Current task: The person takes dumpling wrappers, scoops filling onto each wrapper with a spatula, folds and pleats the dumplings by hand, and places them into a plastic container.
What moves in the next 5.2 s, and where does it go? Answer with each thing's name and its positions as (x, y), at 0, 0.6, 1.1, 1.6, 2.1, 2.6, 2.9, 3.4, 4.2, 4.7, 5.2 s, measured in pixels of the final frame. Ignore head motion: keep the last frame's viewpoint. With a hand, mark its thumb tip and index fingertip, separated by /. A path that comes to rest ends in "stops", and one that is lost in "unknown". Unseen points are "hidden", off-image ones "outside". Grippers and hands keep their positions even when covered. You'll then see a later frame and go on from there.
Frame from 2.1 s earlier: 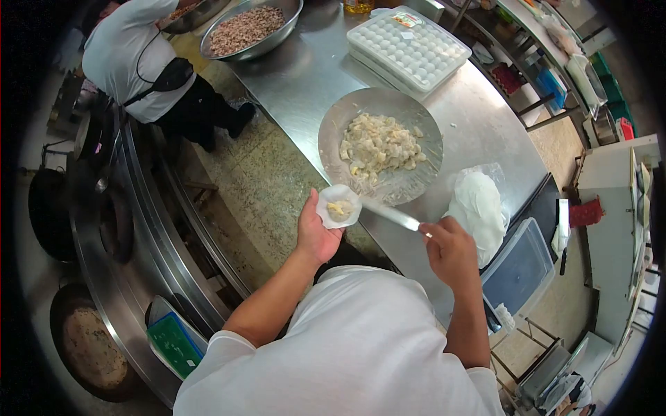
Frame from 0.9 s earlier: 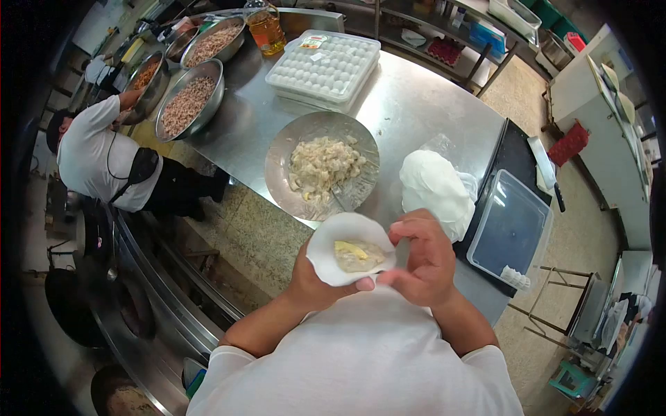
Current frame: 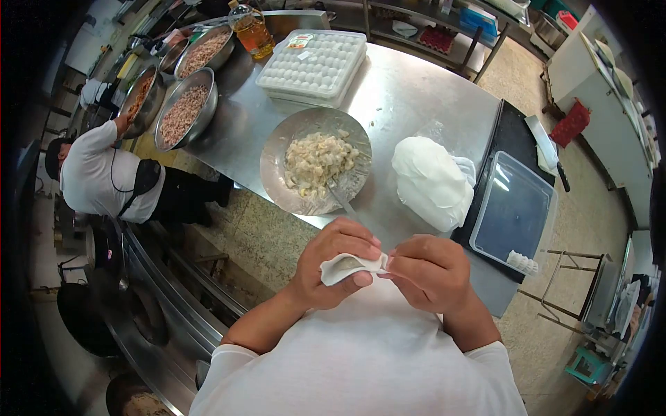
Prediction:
white dumpling (round wrapper): (352, 267) (352, 270) (362, 264) (372, 254) (390, 237) (404, 228) (419, 238) (507, 258) (501, 254) (507, 253) (507, 253)
left hand: (377, 283)/(373, 250) (372, 276)/(367, 254) (380, 277)/(374, 252) (376, 268)/(369, 244) (389, 255)/(392, 223) (397, 214)/(404, 189) (412, 234)/(426, 208) (470, 257)/(476, 238) (482, 249)/(483, 241) (446, 180)/(448, 164) (446, 179)/(443, 176)
right hand: (382, 270)/(388, 260) (379, 273)/(381, 262) (378, 264)/(384, 256) (380, 260)/(384, 251) (394, 243)/(398, 240) (399, 243)/(411, 205) (425, 247)/(428, 228) (514, 262)/(517, 248) (510, 257)/(509, 242) (488, 248)/(488, 237) (448, 258)/(447, 247)

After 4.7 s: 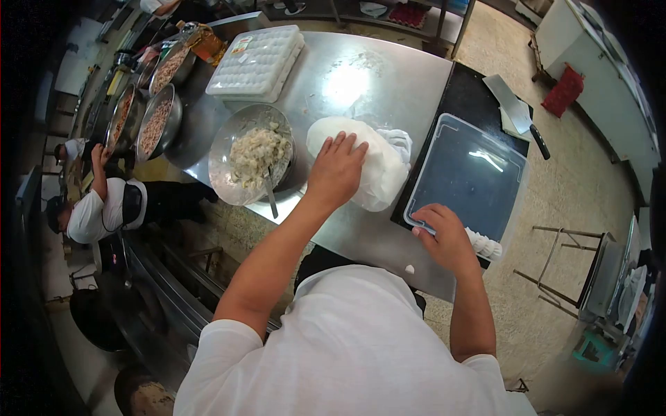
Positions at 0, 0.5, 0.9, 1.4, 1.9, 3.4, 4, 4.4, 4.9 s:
metal spatula: (272, 198) (272, 198) (276, 192) (271, 177) (269, 190) (275, 218) (275, 177) (279, 180) (280, 207)
white dumpling (round wrapper): hidden hidden (219, 184) (191, 213) (241, 227) (250, 223) (240, 224) (243, 227) (241, 221)
left hand: (360, 156)/(363, 139) (353, 155)/(352, 153) (214, 180)/(213, 173) (190, 215)/(190, 209) (222, 219)/(235, 212) (230, 215)/(247, 206) (219, 219)/(235, 209) (224, 220)/(238, 212) (223, 211)/(239, 203)
right hand: (417, 228)/(416, 216) (362, 241)/(360, 229) (271, 210)/(274, 201) (279, 178)/(279, 176) (279, 190)/(276, 187) (284, 213)/(274, 211) (271, 180)/(268, 178) (277, 181)/(278, 180) (278, 198)/(267, 198)

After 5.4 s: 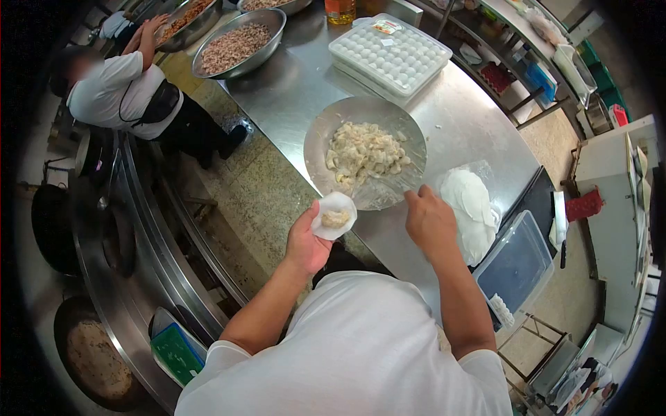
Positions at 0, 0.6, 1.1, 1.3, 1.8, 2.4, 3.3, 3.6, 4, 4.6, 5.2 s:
metal spatula: (392, 188) (400, 203) (393, 221) (378, 231) (399, 206) stops
white dumpling (round wrapper): (334, 216) (337, 228) (350, 230) (348, 230) (356, 215) (393, 270) (416, 295) (420, 291) (423, 285) (440, 282) (466, 287)
left hand: (312, 199)/(331, 195) (322, 211)/(335, 210) (332, 210)/(348, 211) (329, 209)/(349, 210) (322, 195)/(354, 188) (405, 307)/(408, 251) (436, 301)/(443, 280) (435, 301)/(446, 283) (440, 298)/(450, 274) (436, 294)/(451, 271) (452, 298)/(470, 274)
right hand: (414, 204)/(413, 203) (432, 216)/(428, 214) (434, 229)/(424, 225) (423, 241)/(413, 238) (391, 224)/(392, 219) (407, 291)/(433, 269) (436, 298)/(450, 295) (440, 295)/(455, 292) (439, 291)/(450, 287) (446, 285)/(461, 280) (461, 289)/(475, 287)

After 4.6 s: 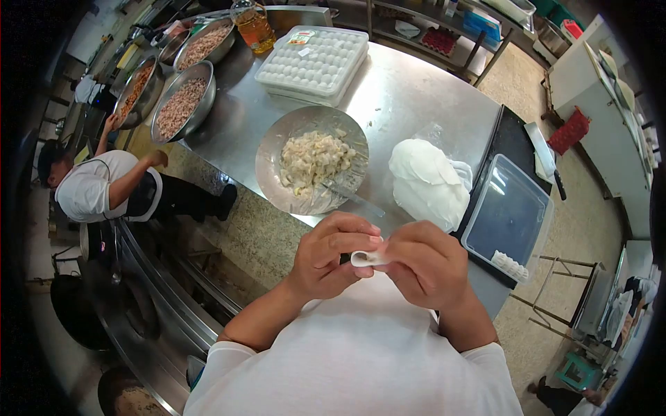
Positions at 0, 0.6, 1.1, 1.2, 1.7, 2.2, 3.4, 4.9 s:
white dumpling (round wrapper): (367, 258) (398, 255) (450, 255) (466, 255) (494, 275) (489, 258) hidden (495, 252)
left hand: (378, 270)/(376, 243) (394, 270)/(399, 240) (445, 246)/(454, 214) (466, 247)/(469, 217) (490, 272)/(502, 252) (473, 257)/(473, 249) (453, 168)/(449, 166) (506, 219)/(511, 215)
right hand: (376, 258)/(381, 249) (395, 258)/(403, 252) (451, 271)/(467, 243) (463, 271)/(479, 244) (495, 284)/(502, 270) (495, 261)/(493, 251) (493, 264)/(500, 254) (519, 251)/(502, 224)

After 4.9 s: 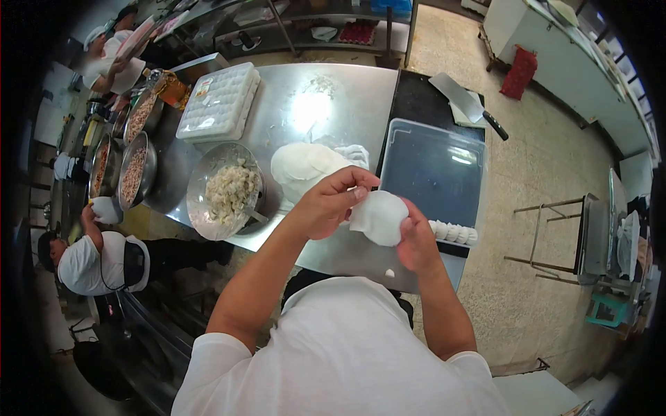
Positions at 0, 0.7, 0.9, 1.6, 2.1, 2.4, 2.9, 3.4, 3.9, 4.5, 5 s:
metal spatula: (254, 214) (254, 214) (252, 212) (245, 207) (251, 209) (248, 215) (246, 226) (245, 209) (249, 244) (260, 210) (252, 221)
white dumpling (round wrapper): (380, 217) (267, 225) (234, 233) (192, 256) (188, 261) (159, 260) (224, 257) (225, 256) (226, 254) (229, 258) (218, 249)
left hand: (365, 188)/(375, 181) (248, 230)/(261, 207) (217, 232)/(216, 217) (192, 265)/(187, 260) (186, 268)/(179, 266) (162, 264)/(154, 253) (205, 252)/(217, 243) (205, 252)/(218, 243) (206, 248)/(222, 238) (210, 251)/(224, 243) (196, 244)/(212, 233)
right hand: (405, 218)/(387, 194) (275, 217)/(274, 203) (245, 232)/(244, 221) (245, 205)/(246, 202) (253, 203)/(252, 202) (253, 209)/(249, 209) (251, 223)/(246, 221) (245, 208)/(238, 207) (256, 235)/(244, 236) (258, 211)/(255, 209) (249, 219)/(240, 219)

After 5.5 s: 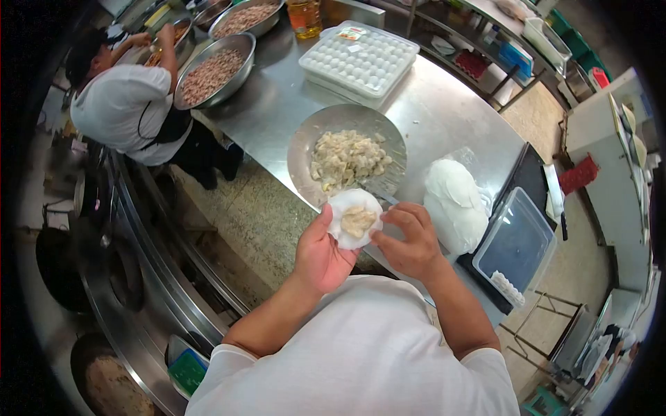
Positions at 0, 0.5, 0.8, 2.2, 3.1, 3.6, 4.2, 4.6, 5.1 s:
white dumpling (round wrapper): (355, 218) (392, 267) (400, 277) (422, 275) (446, 275) (451, 273) (454, 258) (462, 270) (504, 277)
left hand: (323, 201)/(355, 191) (407, 296)/(403, 235) (417, 291)/(423, 259) (439, 282)/(443, 264) (443, 283)/(445, 261) (446, 281)/(451, 258) (444, 246)/(452, 212) (450, 265)/(469, 242) (483, 281)/(495, 269)
right hand: (379, 234)/(380, 229) (411, 275)/(431, 252) (424, 283)/(439, 276) (435, 282)/(445, 276) (443, 274)/(458, 266) (446, 275)/(460, 270) (444, 281)/(464, 250) (460, 280)/(472, 263) (503, 283)/(507, 272)

